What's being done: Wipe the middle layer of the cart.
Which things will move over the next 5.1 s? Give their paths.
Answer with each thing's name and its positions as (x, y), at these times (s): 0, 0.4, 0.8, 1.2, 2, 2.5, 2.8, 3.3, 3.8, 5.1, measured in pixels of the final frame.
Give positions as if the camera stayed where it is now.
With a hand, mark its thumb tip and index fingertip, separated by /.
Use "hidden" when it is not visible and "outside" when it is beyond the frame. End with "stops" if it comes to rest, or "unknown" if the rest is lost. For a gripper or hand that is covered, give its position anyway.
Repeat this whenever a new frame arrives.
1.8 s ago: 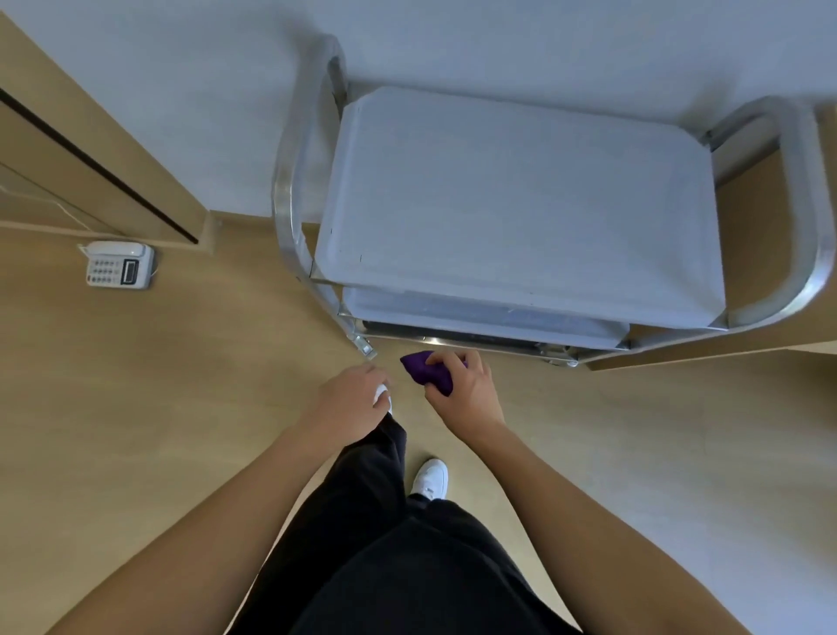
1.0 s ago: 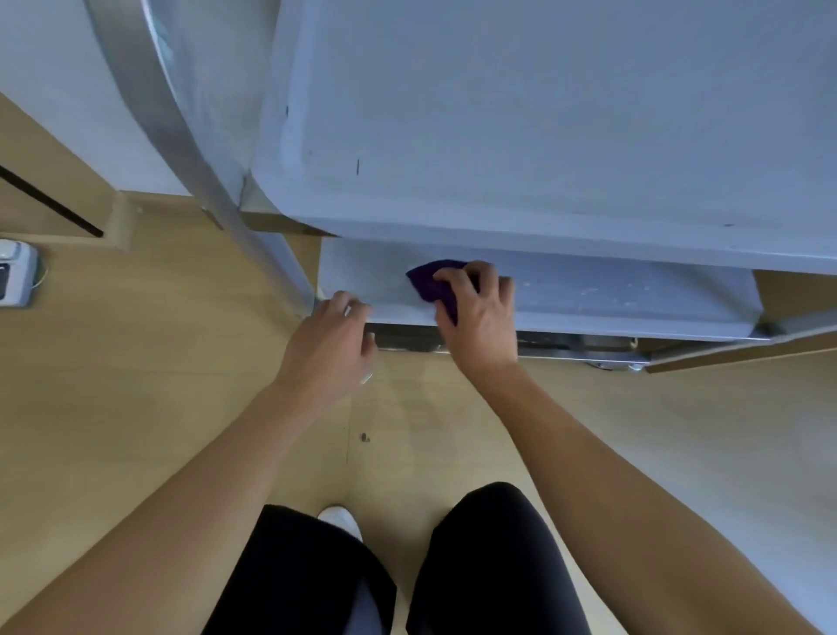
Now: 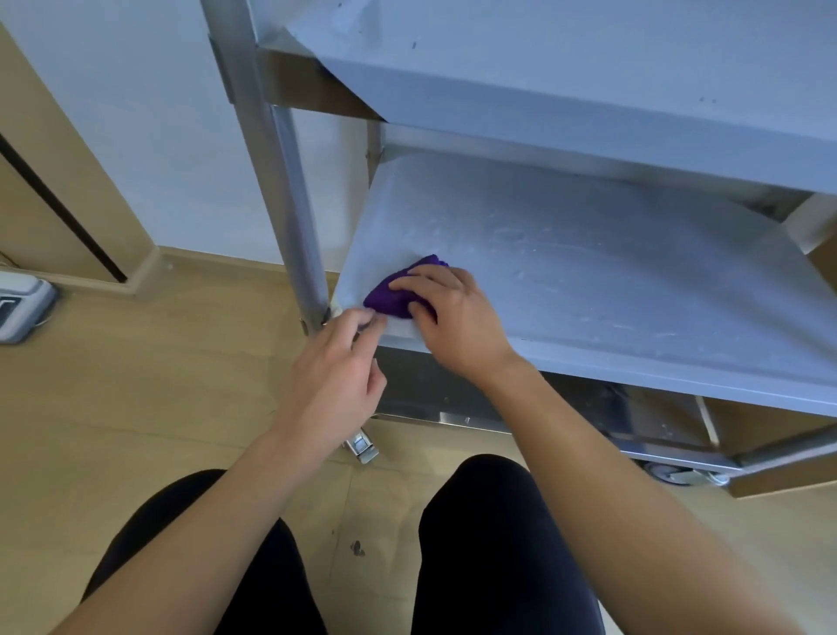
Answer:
purple cloth: (407, 288) (396, 285) (372, 259) (427, 289) (422, 273) (411, 230) (401, 257) (403, 243) (406, 211) (448, 277)
left hand: (365, 368)/(378, 323) (368, 368)/(378, 323) (366, 382)/(374, 329) (378, 358)/(377, 333) (396, 324)/(386, 326) (406, 318)/(394, 325) (411, 325)/(398, 336) (413, 327)/(398, 332) (419, 322)/(402, 328) (420, 322)/(411, 321)
right hand: (419, 301)/(398, 281) (412, 297)/(388, 283) (386, 268)/(362, 254) (440, 304)/(417, 282) (435, 288)/(413, 270) (424, 242)/(404, 224) (417, 266)/(394, 247) (416, 253)/(395, 234) (419, 219)/(399, 202) (460, 291)/(441, 269)

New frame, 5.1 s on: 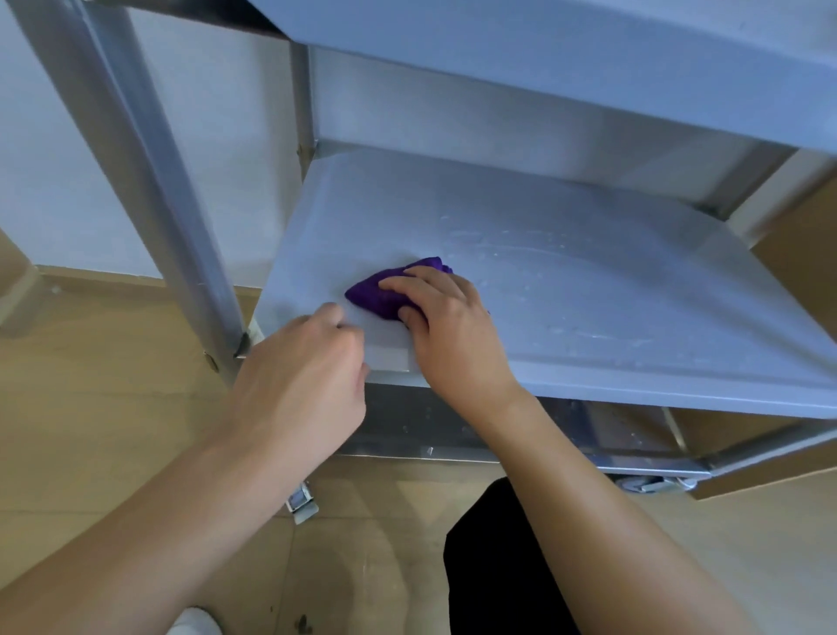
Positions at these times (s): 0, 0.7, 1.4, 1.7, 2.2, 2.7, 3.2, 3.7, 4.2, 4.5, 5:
purple cloth: (396, 289) (556, 305) (700, 325) (619, 323) (572, 311) (454, 297) (417, 292) (406, 276) (431, 235) (421, 224) (330, 228)
left hand: (362, 349)/(352, 347) (526, 361)/(511, 361) (561, 384)/(550, 382) (562, 377)/(545, 384) (554, 378)/(532, 371) (429, 376)/(419, 358) (429, 408)/(412, 368) (418, 394)/(406, 360) (415, 390)/(406, 350) (419, 387)/(410, 345) (418, 382)/(408, 346)
right hand: (412, 306)/(387, 280) (569, 324)/(550, 296) (715, 343)/(697, 312) (636, 345)/(613, 312) (591, 328)/(565, 301) (480, 314)/(451, 289) (439, 310)/(408, 286) (429, 294)/(397, 268) (442, 250)/(420, 223) (439, 236)/(416, 213) (357, 242)/(327, 222)

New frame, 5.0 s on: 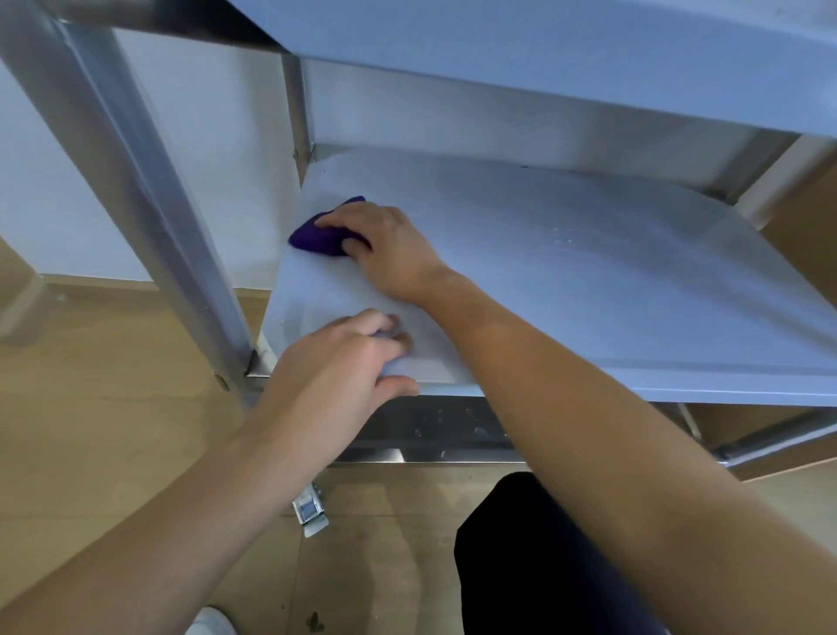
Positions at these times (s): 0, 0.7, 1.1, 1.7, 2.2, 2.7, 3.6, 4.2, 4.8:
purple cloth: (328, 229) (387, 189) (388, 236) (459, 242) (601, 245) (579, 240) (545, 229) (503, 233) (592, 279)
left hand: (421, 383)/(409, 346) (418, 368)/(407, 330) (417, 370)/(409, 328) (471, 362)/(422, 330) (544, 330)/(531, 323) (531, 334)/(524, 329) stops
right hand: (355, 242)/(325, 222) (403, 193)/(377, 176) (405, 250)/(380, 227) (478, 256)/(454, 229) (620, 261)/(599, 235) (596, 256)/(573, 230) (550, 239)/(530, 219) (525, 252)/(497, 228) (610, 299)/(586, 267)

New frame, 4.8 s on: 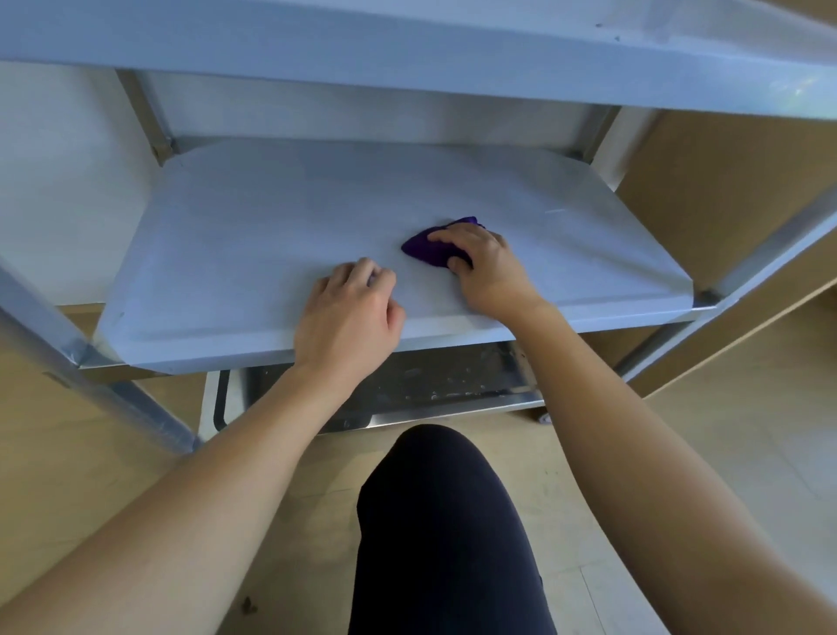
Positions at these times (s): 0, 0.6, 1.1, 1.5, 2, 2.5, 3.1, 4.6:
purple cloth: (441, 244) (606, 261) (557, 260) (550, 256) (593, 235) (610, 229) (580, 224) (548, 222)
left hand: (377, 300)/(375, 292) (513, 313)/(511, 306) (512, 315)/(508, 307) (513, 313)/(508, 309) (515, 312)/(508, 310) (517, 311)/(511, 311) (511, 311)/(507, 313) (514, 288)/(513, 286)
right hand: (457, 259)/(435, 233) (621, 278)/(603, 250) (577, 276)/(557, 247) (564, 270)/(545, 245) (597, 243)/(575, 222) (627, 237)/(604, 217) (598, 233)/(572, 212) (567, 229)/(547, 208)

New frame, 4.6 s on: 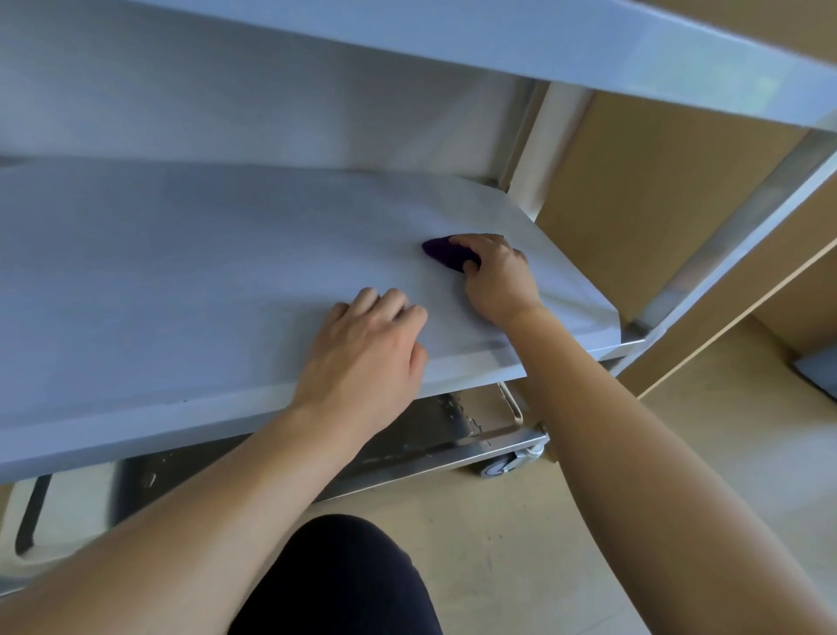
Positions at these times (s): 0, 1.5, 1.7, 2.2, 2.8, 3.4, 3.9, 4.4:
purple cloth: (456, 253) (373, 233) (469, 231) (443, 257) (429, 258) (415, 253) (327, 246) (188, 221)
left hand: (405, 334)/(408, 330) (393, 339)/(400, 334) (395, 340)/(400, 337) (400, 332)/(405, 330) (399, 338)/(403, 333) (201, 340)/(224, 325) (197, 342)/(226, 329) (194, 342)/(223, 329)
right hand: (478, 260)/(455, 236) (398, 247)/(368, 228) (488, 240)/(456, 222) (466, 273)/(436, 247) (447, 274)/(419, 245) (427, 267)/(399, 237) (350, 260)/(314, 235) (222, 233)/(179, 216)

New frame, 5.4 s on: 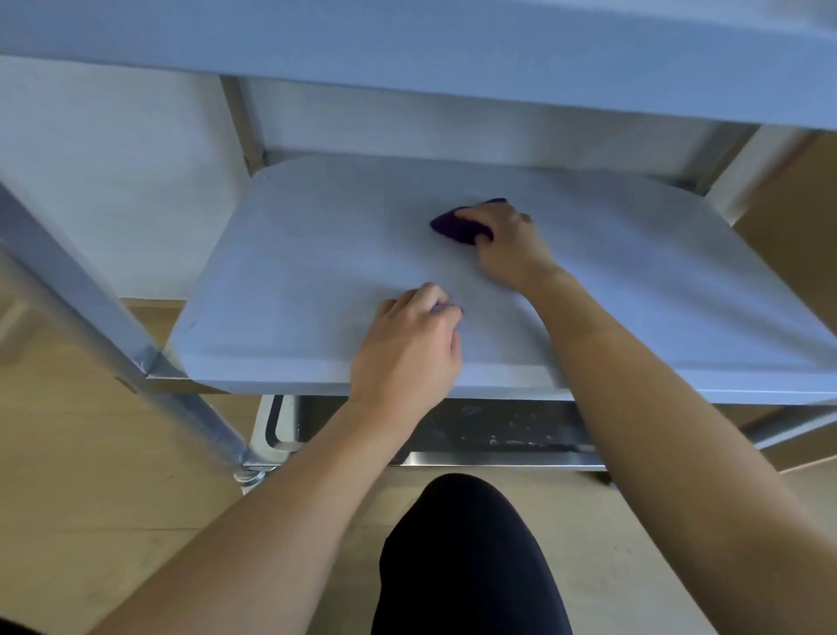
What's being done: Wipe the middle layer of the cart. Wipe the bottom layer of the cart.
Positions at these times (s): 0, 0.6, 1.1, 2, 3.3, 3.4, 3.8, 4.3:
purple cloth: (466, 223) (410, 247) (325, 226) (276, 309) (332, 445) (339, 451) (336, 459) (344, 473)
left hand: (436, 329)/(447, 326) (427, 323)/(437, 317) (312, 334)/(343, 324) (234, 350)/(228, 347) (326, 468)/(325, 437) (337, 465)/(334, 439) (339, 432)/(335, 428) (340, 474)/(351, 436)
right hand: (486, 237)/(459, 212) (436, 262)/(399, 240) (351, 233)/(317, 214) (319, 337)/(270, 300) (341, 474)/(351, 436) (343, 477)/(356, 446) (335, 461)/(343, 437) (364, 457)/(356, 466)

